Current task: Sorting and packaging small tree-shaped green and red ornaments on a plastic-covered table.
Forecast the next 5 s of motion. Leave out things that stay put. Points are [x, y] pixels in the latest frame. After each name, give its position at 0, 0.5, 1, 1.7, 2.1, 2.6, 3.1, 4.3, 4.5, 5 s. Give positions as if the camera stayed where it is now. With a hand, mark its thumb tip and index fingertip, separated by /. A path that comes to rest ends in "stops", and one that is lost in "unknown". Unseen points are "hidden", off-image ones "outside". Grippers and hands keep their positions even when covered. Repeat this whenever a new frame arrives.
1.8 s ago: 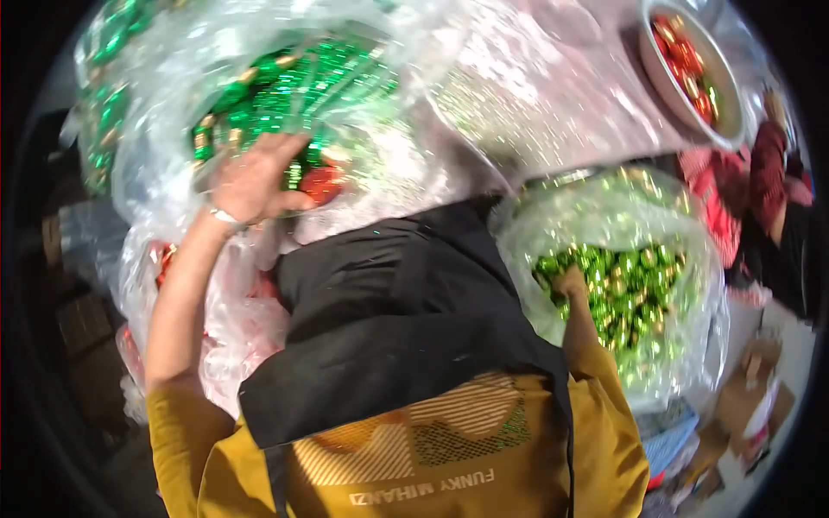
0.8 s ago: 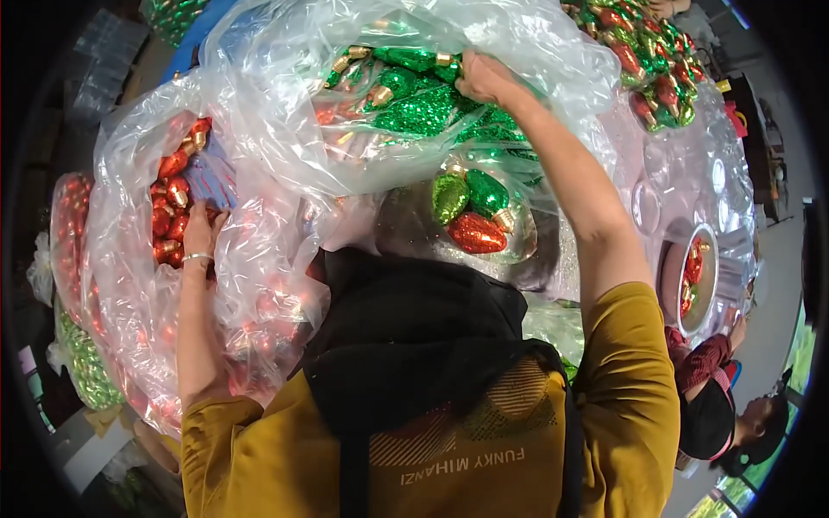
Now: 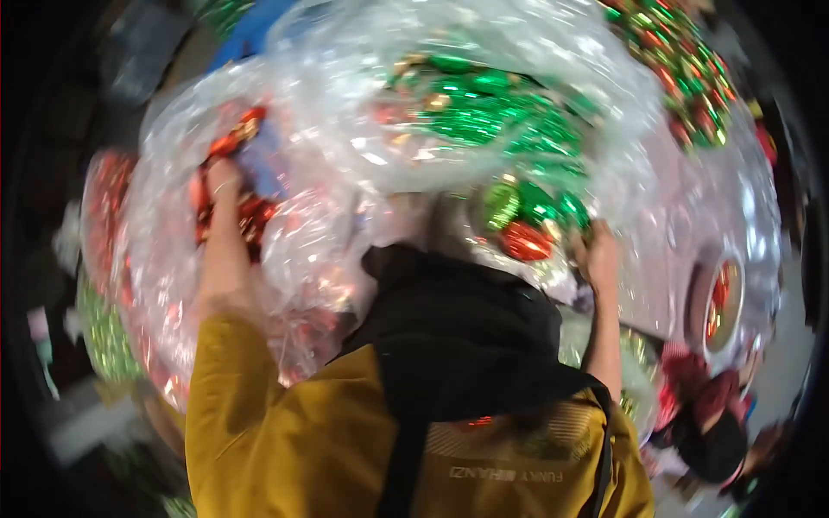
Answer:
clear plastic ornament tub: [521, 227] [521, 227] [521, 227] [521, 227] [521, 227] [521, 227] [544, 246] [545, 254] [533, 246] [575, 251]
red glitter bulb ornament: hidden [520, 184] [549, 187] [546, 178] [543, 181] [550, 183] [551, 193] [563, 204] [553, 200] [589, 216]
dark green glitter bulb ornament: [571, 211] [588, 277] [569, 252] [559, 216] [530, 217] [516, 217] [528, 240] [533, 253] [524, 249] hidden
left hand: [228, 164]/[224, 166] [476, 212]/[517, 147] [525, 202]/[551, 178] [520, 183]/[543, 170] [525, 172]/[532, 163] [537, 178]/[535, 166] [539, 205]/[541, 172] [544, 211]/[546, 181] [537, 212]/[539, 186] [562, 252]/[608, 225]
right hand: [575, 231]/[588, 232] [576, 302]/[583, 269] [567, 283]/[578, 262] [582, 241]/[605, 232] [567, 228]/[583, 216] [523, 243]/[539, 207] [568, 188]/[571, 184] [571, 215]/[583, 196] [568, 226]/[588, 207] [568, 297]/[574, 280]

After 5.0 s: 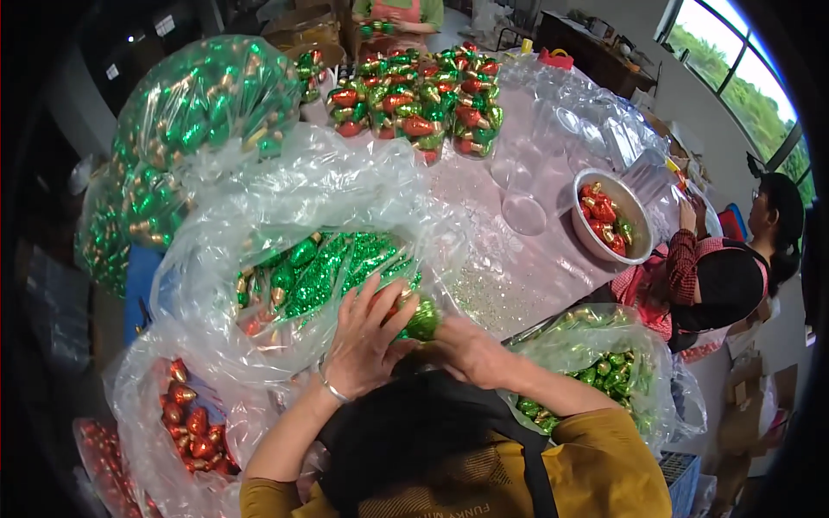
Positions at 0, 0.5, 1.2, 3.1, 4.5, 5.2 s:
clear plastic ornament tub: [414, 330] [464, 162] hidden hidden hidden hidden
lime green glitter bulb ornament: [420, 317] [479, 145] hidden hidden hidden hidden
dark green glitter bulb ornament: hidden hidden hidden [270, 288] [382, 371] [382, 371]
red glitter bulb ornament: hidden hidden hidden [289, 333] [371, 335] [376, 343]
left hand: [399, 342]/[408, 300] [169, 389]/[159, 376] [208, 428]/[203, 422] [283, 298]/[229, 275] [350, 349]/[347, 351] [354, 345]/[354, 345]
right hand: [438, 362]/[428, 350] [467, 172]/[471, 165] [551, 202]/[559, 187] [541, 394]/[536, 387] [388, 355]/[386, 327] [393, 346]/[375, 325]

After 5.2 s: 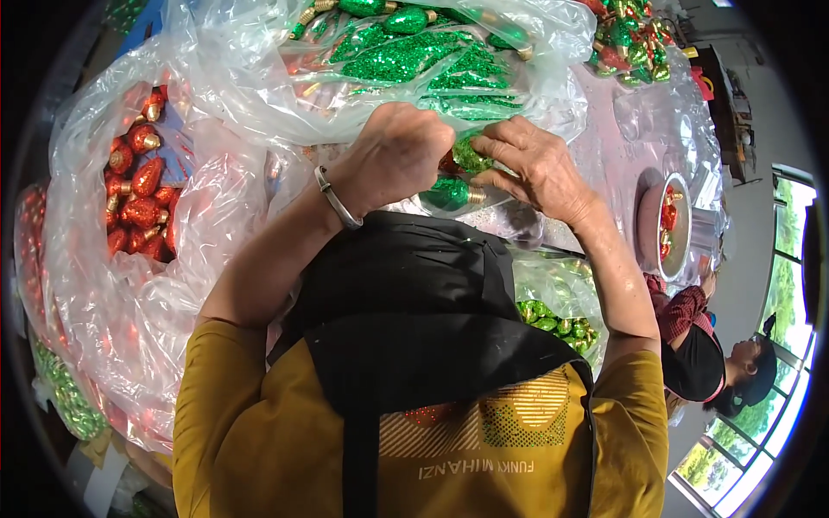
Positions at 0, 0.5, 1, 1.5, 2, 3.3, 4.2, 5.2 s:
red glitter bulb ornament: [448, 162] [454, 170] [448, 181] [418, 151] stops
lime green glitter bulb ornament: [471, 152] [469, 190] [462, 180] [455, 170] stops
red glitter bulb ornament: hidden hidden hidden hidden hidden [159, 172] [470, 104] [455, 186]
dark green glitter bulb ornament: hidden hidden hidden hidden hidden [416, 29] [540, 168] [499, 181]
left hand: [433, 148]/[433, 148] [437, 160]/[431, 161] [436, 163]/[429, 161] [384, 116]/[384, 105] [313, 22]/[306, 5] [151, 183]/[149, 166] [456, 134]/[472, 83] [447, 216]/[449, 189]
right hand: [485, 179]/[484, 142] [484, 197]/[488, 188] [467, 198]/[469, 184] [585, 228]/[577, 212] [521, 349]/[535, 349] [433, 43]/[428, 20] [539, 218]/[525, 159] [492, 202]/[513, 155]

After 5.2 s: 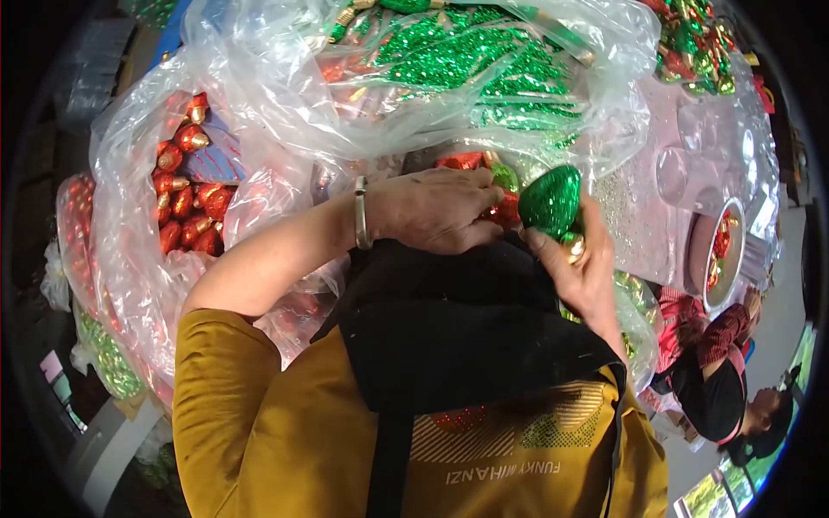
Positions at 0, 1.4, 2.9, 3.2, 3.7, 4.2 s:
red glitter bulb ornament: [504, 208] [519, 219] [510, 222] [525, 209] [520, 215] [518, 224]
dark green glitter bulb ornament: [551, 202] [514, 168] [514, 168] [514, 168] [514, 168] hidden
lime green glitter bulb ornament: hidden [584, 227] [547, 263] [530, 249] [540, 240] [479, 177]
left hand: [493, 240]/[497, 210] [479, 229]/[492, 206] [492, 221]/[486, 203] [495, 217]/[492, 198] [496, 230]/[495, 214] [481, 251]/[494, 224]
right hand: [538, 234]/[565, 182] [627, 165]/[595, 163] [607, 261]/[581, 225] [579, 269]/[566, 221] [593, 243]/[581, 217] [522, 173]/[522, 164]

